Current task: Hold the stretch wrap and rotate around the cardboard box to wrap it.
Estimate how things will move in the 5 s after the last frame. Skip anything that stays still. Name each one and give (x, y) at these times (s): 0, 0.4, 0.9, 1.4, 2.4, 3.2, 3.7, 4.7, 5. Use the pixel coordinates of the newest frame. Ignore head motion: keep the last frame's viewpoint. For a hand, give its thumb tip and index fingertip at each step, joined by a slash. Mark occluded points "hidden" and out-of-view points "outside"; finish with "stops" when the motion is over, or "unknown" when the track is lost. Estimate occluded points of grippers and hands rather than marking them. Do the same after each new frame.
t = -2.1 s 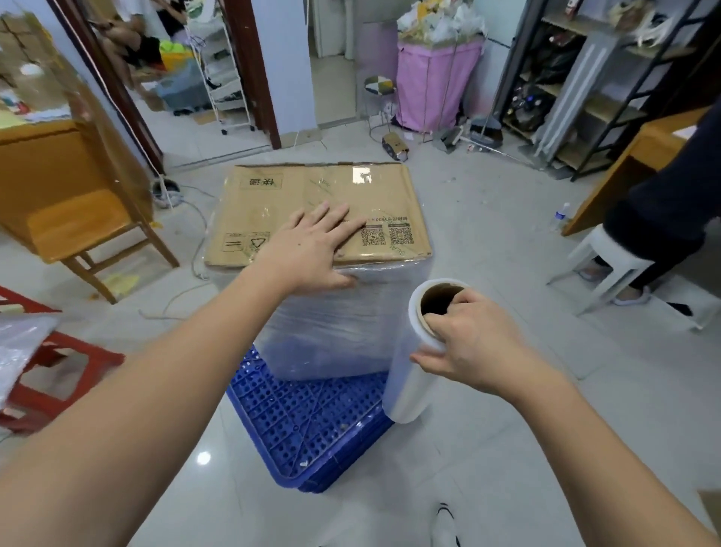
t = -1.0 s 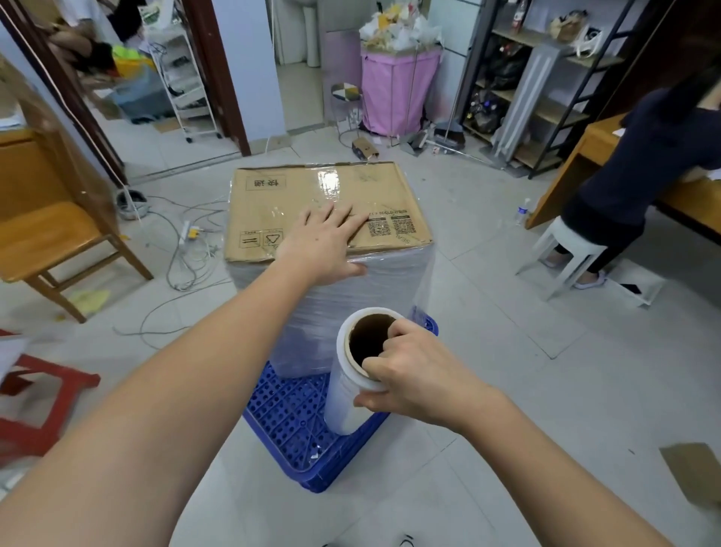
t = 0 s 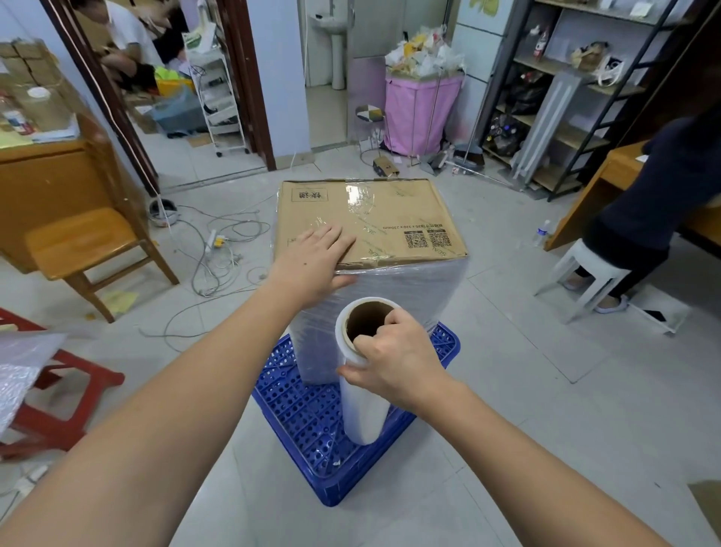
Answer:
roll of clear stretch wrap: (365, 374) (340, 382) (331, 378) (351, 382) (312, 360) (275, 375) (258, 373) (239, 342) (219, 351)
left hand: (359, 274)/(352, 228) (347, 274)/(342, 229) (345, 281)/(341, 233) (331, 286)/(324, 229) (296, 284)/(317, 239) (318, 279)/(330, 237) (316, 286)/(325, 242) (280, 303)/(335, 254) (281, 313)/(333, 265)
right hand: (344, 360)/(377, 362) (312, 374)/(342, 363) (301, 370)/(333, 353) (327, 371)/(361, 356) (288, 322)/(329, 336) (264, 385)/(285, 384) (235, 376)/(256, 372) (238, 321)/(254, 344) (217, 345)/(232, 363)

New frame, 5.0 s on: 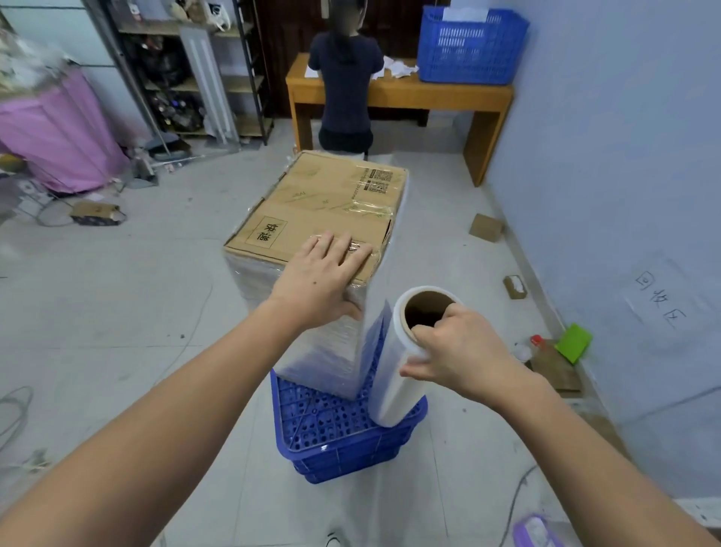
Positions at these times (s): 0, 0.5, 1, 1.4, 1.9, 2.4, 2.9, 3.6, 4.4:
roll of clear stretch wrap: (406, 361) (410, 386) (422, 394) (395, 380) (347, 371) (263, 391) (269, 402) (237, 373) (186, 346)
left hand: (365, 313)/(365, 240) (391, 320)/(384, 248) (372, 317)/(382, 248) (347, 308)/(379, 244) (358, 306)/(385, 245) (355, 310)/(380, 248) (335, 312)/(372, 256) (279, 293)/(322, 246) (269, 291)/(314, 252)
right hand: (398, 361)/(428, 349) (399, 391)/(404, 365) (382, 375)/(418, 369) (355, 340)/(403, 349) (329, 378)/(351, 375) (263, 412)/(272, 397) (250, 396)/(277, 400) (218, 342)/(249, 354) (176, 354)/(191, 363)

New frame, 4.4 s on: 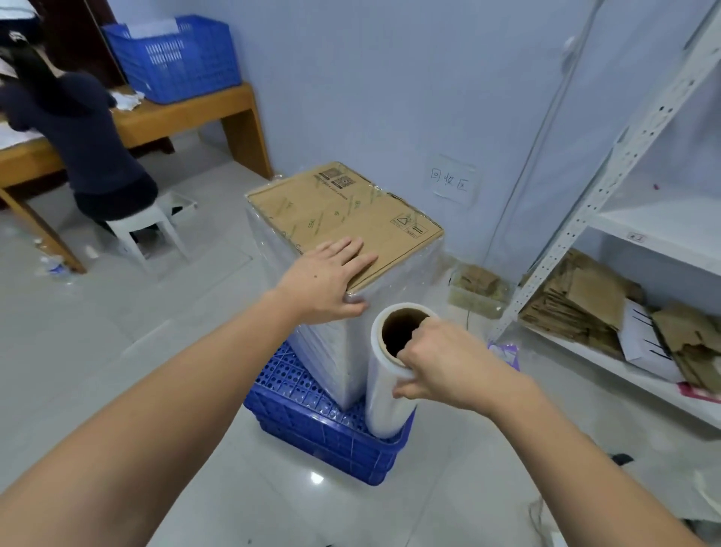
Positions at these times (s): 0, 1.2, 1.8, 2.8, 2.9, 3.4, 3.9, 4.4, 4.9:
roll of clear stretch wrap: (393, 374) (377, 386) (342, 372) (288, 383) (290, 383) (268, 363) (256, 346) (239, 337) (206, 296)
left hand: (370, 300)/(374, 246) (371, 315)/(381, 248) (351, 305)/(384, 252) (338, 309)/(381, 261) (325, 299)/(365, 254) (304, 281)/(343, 242) (300, 273)/(339, 241) stops
right hand: (389, 389)/(419, 372) (344, 352)/(379, 354) (332, 367)/(363, 386) (253, 365)/(292, 374) (272, 373)/(289, 382) (266, 340)/(284, 347) (264, 319)/(271, 341) (239, 345)/(233, 340) (205, 304)/(210, 301)

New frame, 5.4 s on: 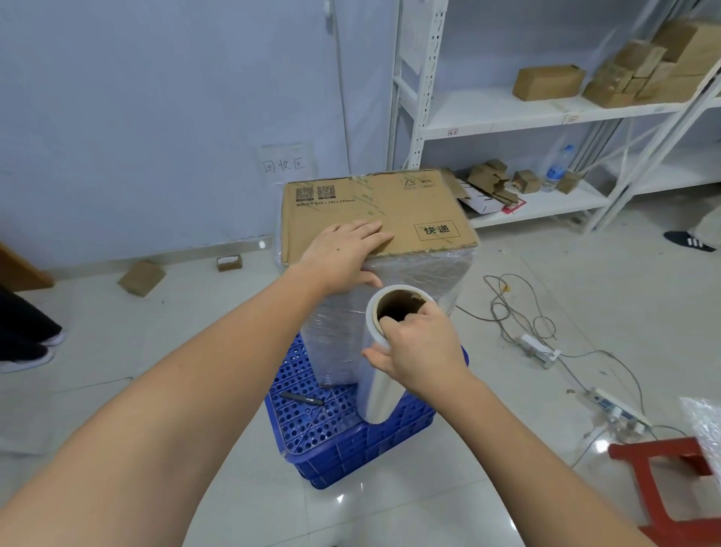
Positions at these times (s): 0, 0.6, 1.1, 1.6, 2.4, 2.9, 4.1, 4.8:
roll of clear stretch wrap: (388, 358) (375, 358) (330, 352) (308, 363) (329, 373) (313, 358) (234, 354) (225, 354)
left hand: (383, 282)/(389, 228) (351, 281)/(354, 226) (349, 276)/(351, 222) (348, 275)/(351, 222) (347, 279)/(349, 225) (334, 283)/(351, 228) (326, 271)/(346, 232) (320, 278)/(345, 233)
right hand: (367, 352)/(399, 344) (337, 338)/(383, 333) (320, 342)/(348, 340) (308, 352)/(315, 342) (306, 349)/(324, 360) (312, 337)/(324, 339) (210, 349)/(235, 353) (219, 334)/(237, 356)

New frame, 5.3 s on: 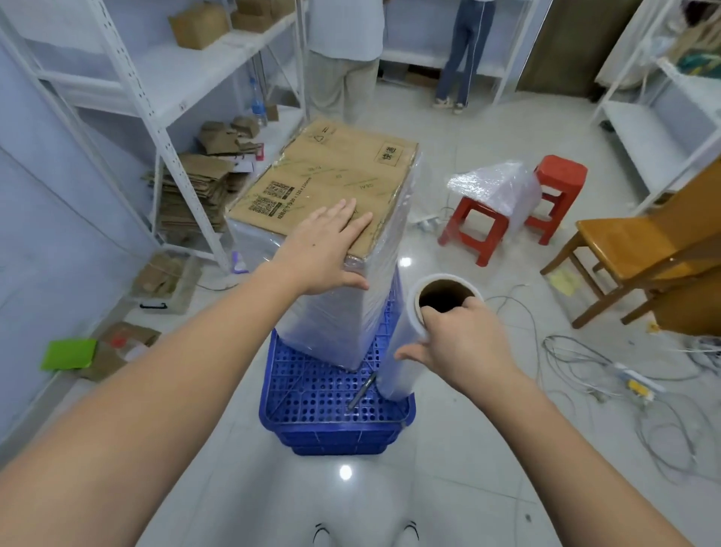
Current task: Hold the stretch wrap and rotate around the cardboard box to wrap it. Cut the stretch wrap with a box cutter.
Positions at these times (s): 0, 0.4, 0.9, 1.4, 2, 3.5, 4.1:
roll of clear stretch wrap: (415, 342) (398, 360) (365, 376) (371, 385) (342, 374) (219, 347) (269, 350)
left hand: (374, 285)/(369, 206) (375, 285)/(370, 206) (373, 285)/(370, 207) (373, 286)/(368, 207) (311, 279)/(349, 212) (276, 270)/(303, 234) (282, 253)/(301, 234)
right hand: (390, 349)/(433, 332) (392, 366)/(426, 352) (370, 393)/(387, 372) (341, 383)/(372, 375) (335, 372)/(369, 382) (198, 343)/(226, 325) (346, 416)/(349, 391)

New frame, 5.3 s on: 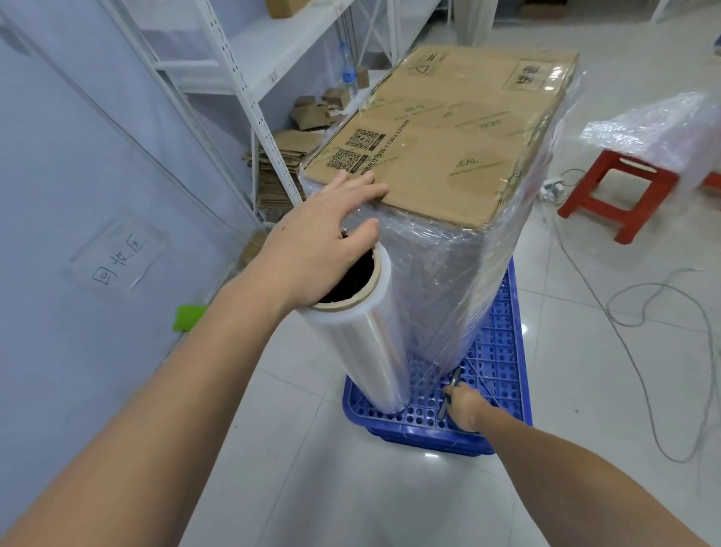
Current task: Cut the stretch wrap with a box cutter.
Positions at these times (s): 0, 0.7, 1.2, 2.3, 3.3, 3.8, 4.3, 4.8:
roll of clear stretch wrap: (363, 333) (363, 340) (361, 358) (353, 367) (340, 370) stops
black box cutter: (448, 395) (457, 408) (441, 397) (451, 356) (456, 301) (429, 287) (424, 311) (419, 309)
left hand: (373, 217)/(388, 180) (373, 218)/(388, 181) (373, 218)/(385, 182) (364, 221)/(380, 190) (377, 276)/(357, 262) (363, 289)/(361, 284) (376, 268)/(375, 273) (375, 262)/(366, 290)
right hand: (454, 406)/(446, 386) (459, 410)/(451, 411) (450, 405)/(437, 395) (426, 362)/(410, 346) (454, 331)/(429, 318) (431, 311)/(449, 349) (425, 335)/(445, 377) (414, 336)/(435, 374)

